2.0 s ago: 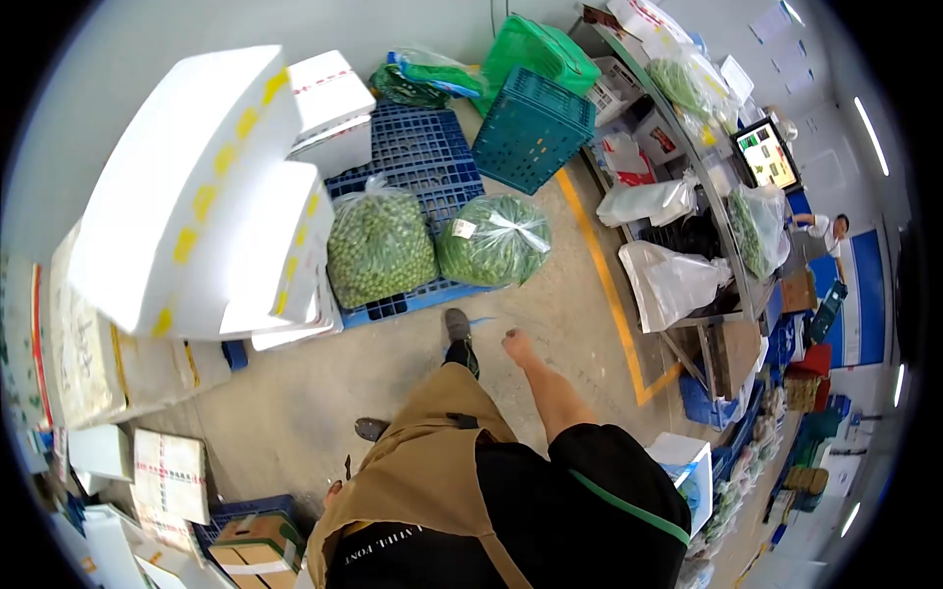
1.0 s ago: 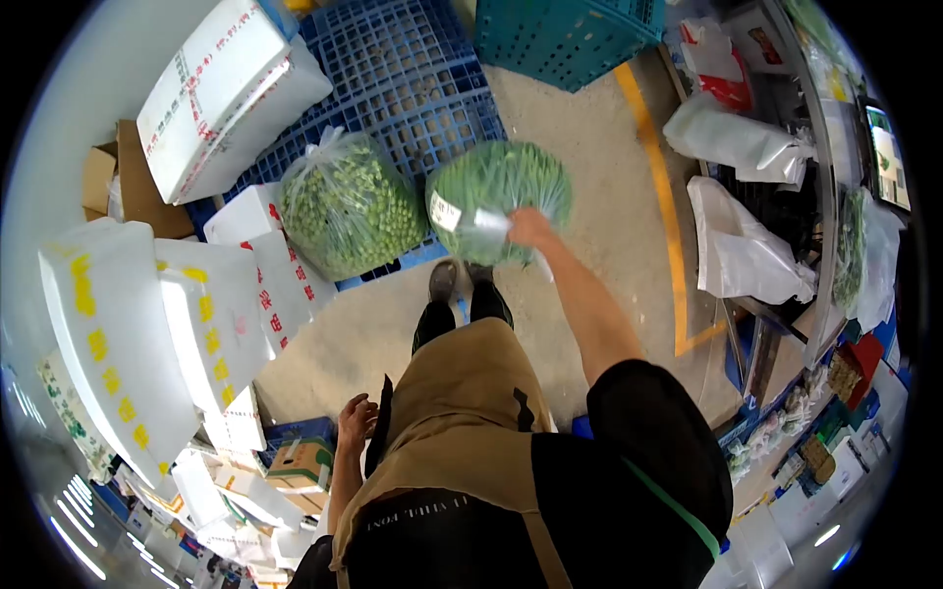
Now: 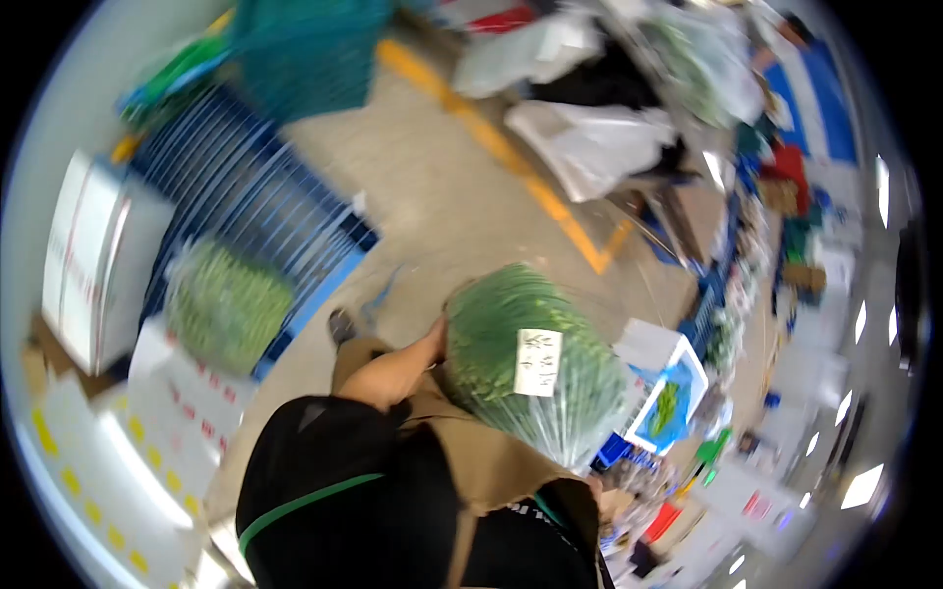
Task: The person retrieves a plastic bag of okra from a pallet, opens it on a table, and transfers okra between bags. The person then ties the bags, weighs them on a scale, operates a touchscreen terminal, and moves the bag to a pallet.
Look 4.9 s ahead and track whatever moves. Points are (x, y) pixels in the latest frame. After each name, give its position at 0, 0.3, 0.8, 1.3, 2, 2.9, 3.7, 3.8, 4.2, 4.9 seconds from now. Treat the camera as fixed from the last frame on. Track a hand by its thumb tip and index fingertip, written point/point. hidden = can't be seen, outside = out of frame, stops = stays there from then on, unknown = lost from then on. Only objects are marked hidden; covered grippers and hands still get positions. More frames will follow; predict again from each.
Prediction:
knotted clear bag of okra with white label: (530, 368) (681, 304) (801, 244) (823, 206) (814, 183) (824, 171) (828, 190) stops
left hand: (465, 312)/(476, 320) (551, 263)/(562, 276) (727, 213)/(727, 233) (737, 180)/(739, 196) (727, 162)/(716, 159) (745, 166)/(742, 166) (779, 198)/(782, 197) (774, 199)/(777, 197) (762, 196)/(766, 197) (761, 196)/(763, 194)
right hand: (547, 486)/(551, 485) (658, 392)/(661, 397) (790, 308)/(792, 318) (803, 251)/(802, 254) (774, 198)/(772, 197) (785, 195)/(786, 195) (778, 212)/(776, 210) stops

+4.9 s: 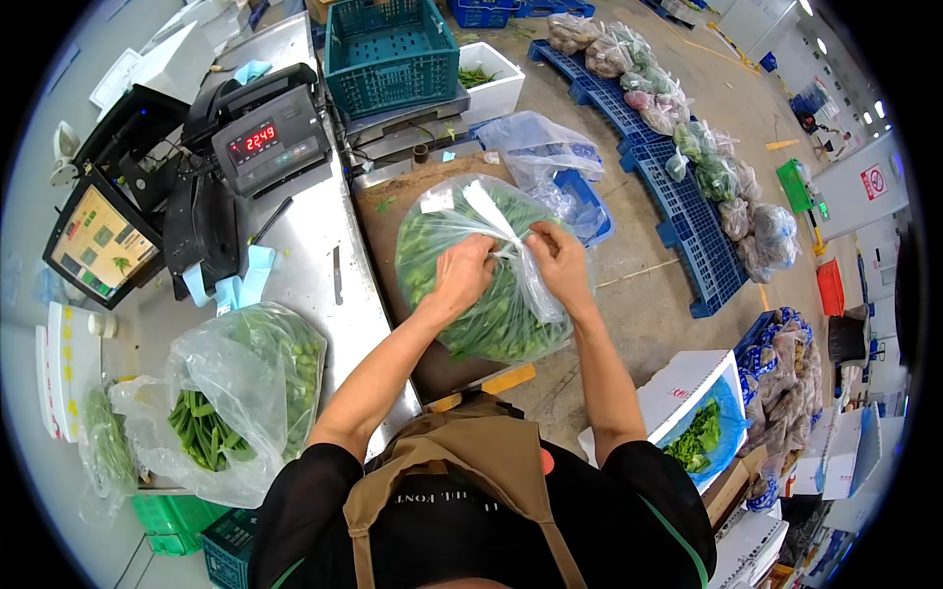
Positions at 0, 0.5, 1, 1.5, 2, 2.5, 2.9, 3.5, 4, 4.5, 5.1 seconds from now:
left hand: (493, 263)/(494, 248) (501, 258)/(502, 248) (508, 254)/(512, 244) (514, 260)/(515, 248) (513, 281)/(511, 272) (510, 256)/(512, 247) (511, 259)/(511, 248) (506, 257)/(506, 248) (499, 268)/(502, 255) (500, 269)/(496, 261) (494, 274)/(489, 262)
right hand: (532, 240)/(533, 232) (525, 251)/(520, 248) (526, 258)/(528, 253) (528, 257)/(529, 253) (528, 249)/(531, 246) (525, 254)/(528, 251) (521, 257)/(524, 253) (521, 250)/(520, 243) (531, 239)/(530, 235) (531, 248)/(533, 245) (522, 273)/(520, 263)

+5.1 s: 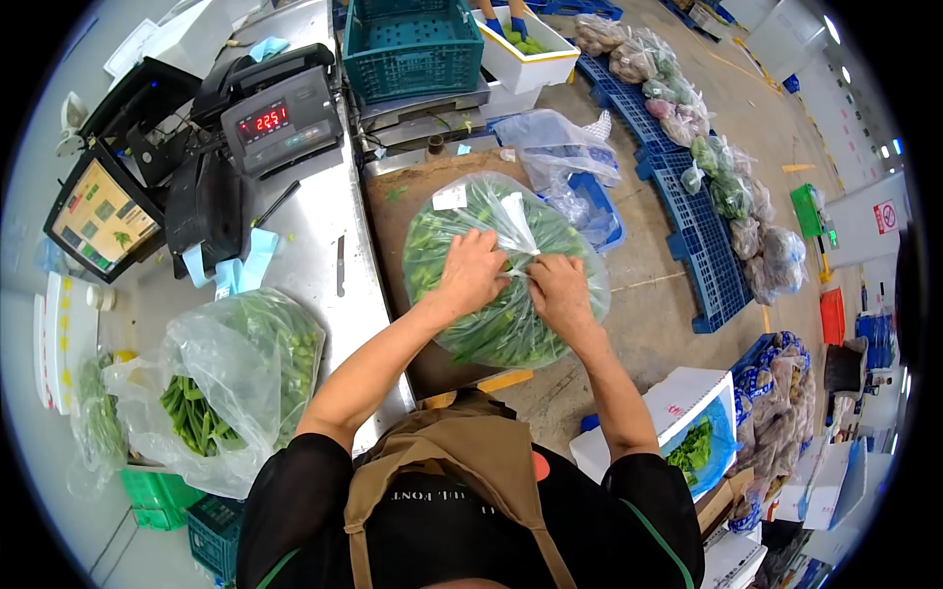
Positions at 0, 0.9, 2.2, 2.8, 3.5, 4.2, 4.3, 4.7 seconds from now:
left hand: (504, 281)/(500, 268) (504, 270)/(504, 267) (506, 274)/(508, 268) (507, 273)/(505, 264) (522, 266)/(531, 261) (513, 268)/(519, 263) stops
right hand: (532, 282)/(532, 272) (524, 274)/(527, 273) (523, 295)/(528, 283) (511, 282)/(520, 278) (522, 283)/(528, 279) (527, 281)/(526, 278) stops

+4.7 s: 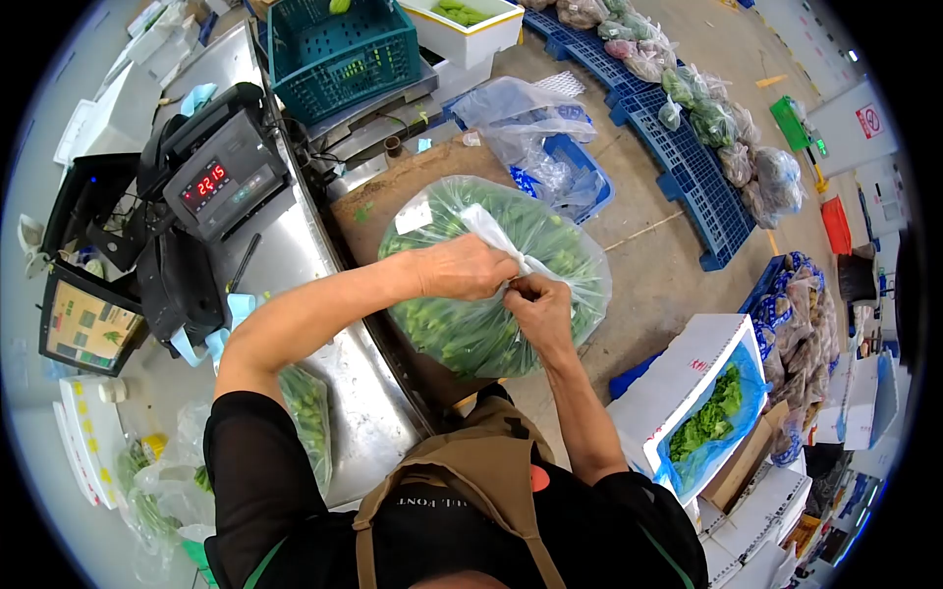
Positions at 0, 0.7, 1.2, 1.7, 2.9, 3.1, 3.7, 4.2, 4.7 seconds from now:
knotted clear bag of okra with white label: (495, 277) (494, 275) (491, 276) (486, 273) (490, 275) (489, 275) (488, 279) (483, 276) (458, 296)
left hand: (495, 282)/(502, 273) (492, 286)/(497, 283) (493, 288)/(497, 282) (483, 280)/(487, 275) (492, 275)/(496, 262) (492, 271)/(489, 260) (492, 282)/(499, 270) (483, 260)/(486, 255) (485, 286)/(489, 277)
right hand: (510, 292)/(508, 291) (512, 288)/(515, 287) (509, 288)/(513, 284) (502, 281)/(510, 276) (509, 268)/(518, 272) (508, 268)/(517, 269) (516, 274)/(519, 282) (528, 284)/(523, 286) (511, 280)/(509, 281)

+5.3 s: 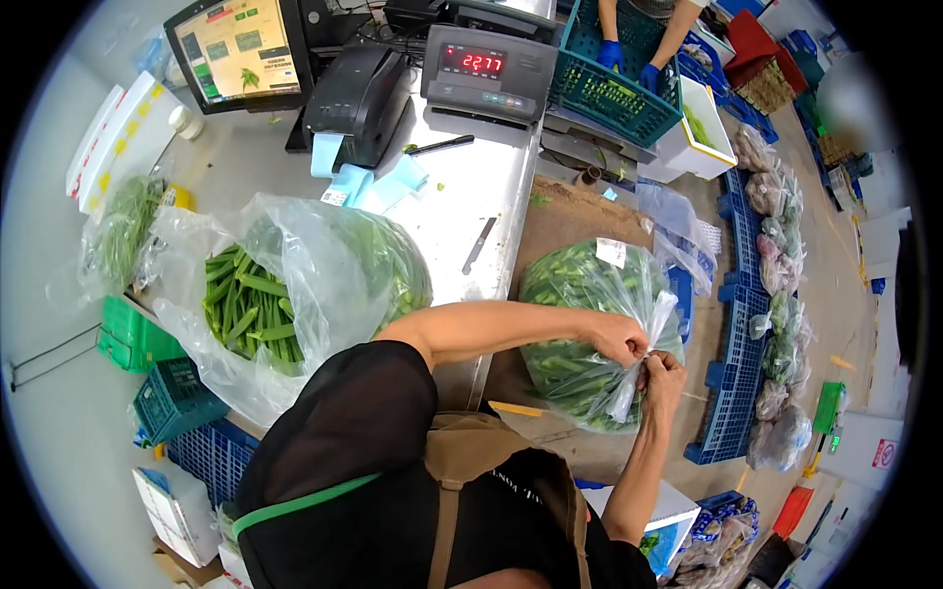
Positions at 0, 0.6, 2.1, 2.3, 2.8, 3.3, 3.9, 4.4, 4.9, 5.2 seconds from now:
left hand: (626, 364)/(626, 359) (628, 368)/(622, 350) (572, 409)/(579, 400) (585, 399)/(591, 395) (626, 408)/(628, 392) (553, 411)/(557, 393) (576, 423)/(577, 418) (574, 408)/(581, 401) (575, 416)/(578, 407) (596, 417)/(592, 400)
right hand: (650, 357)/(646, 356) (638, 372)/(639, 370) (610, 390)/(603, 387) (631, 392)/(627, 389) (622, 461)/(611, 456) (602, 377)/(596, 376) (556, 329)/(553, 298) (559, 355)/(550, 330) (565, 363)/(558, 342) (574, 358)/(569, 339)

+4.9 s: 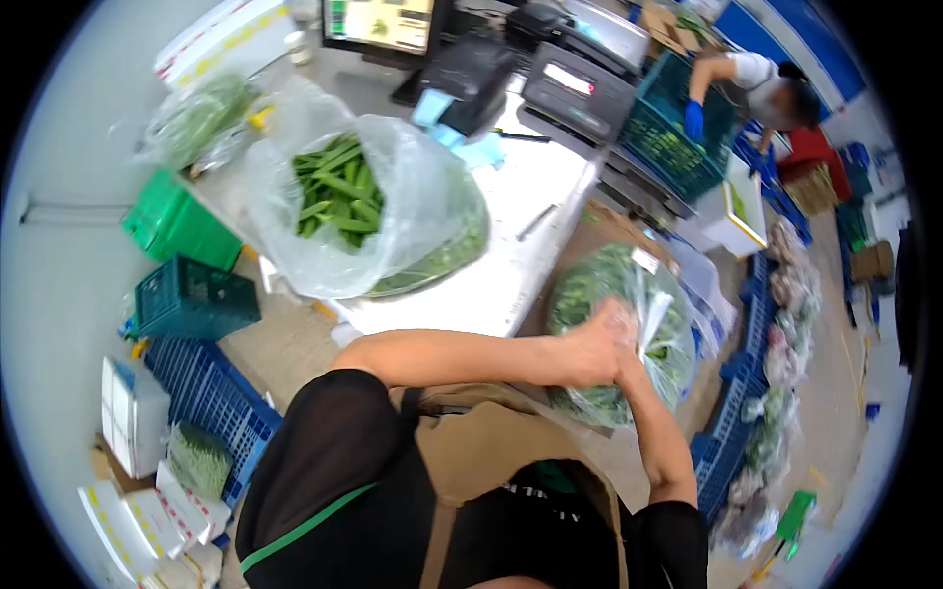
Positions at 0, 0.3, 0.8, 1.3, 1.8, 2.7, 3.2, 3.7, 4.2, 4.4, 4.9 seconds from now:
handful of okra pods: hidden hidden (643, 343) (682, 310) (549, 104) hidden hidden hidden hidden hidden hidden
left hand: (595, 372)/(599, 366) (615, 375)/(613, 358) (621, 347)/(631, 329) (665, 344)/(679, 278) (591, 187)/(508, 66) (593, 330)/(641, 326) (626, 312)/(639, 311) (646, 348)/(663, 350) (638, 337)/(649, 333) (631, 329)/(643, 324) (629, 324)/(640, 321)
right hand: (588, 340)/(586, 319) (596, 338)/(595, 320) (637, 355)/(641, 333) (684, 307)/(689, 293) (505, 94)/(510, 56) (677, 329)/(668, 323) (602, 329)/(606, 310) (607, 280)/(605, 251) (594, 285)/(591, 261) (595, 292)/(593, 269) (602, 297)/(598, 276)

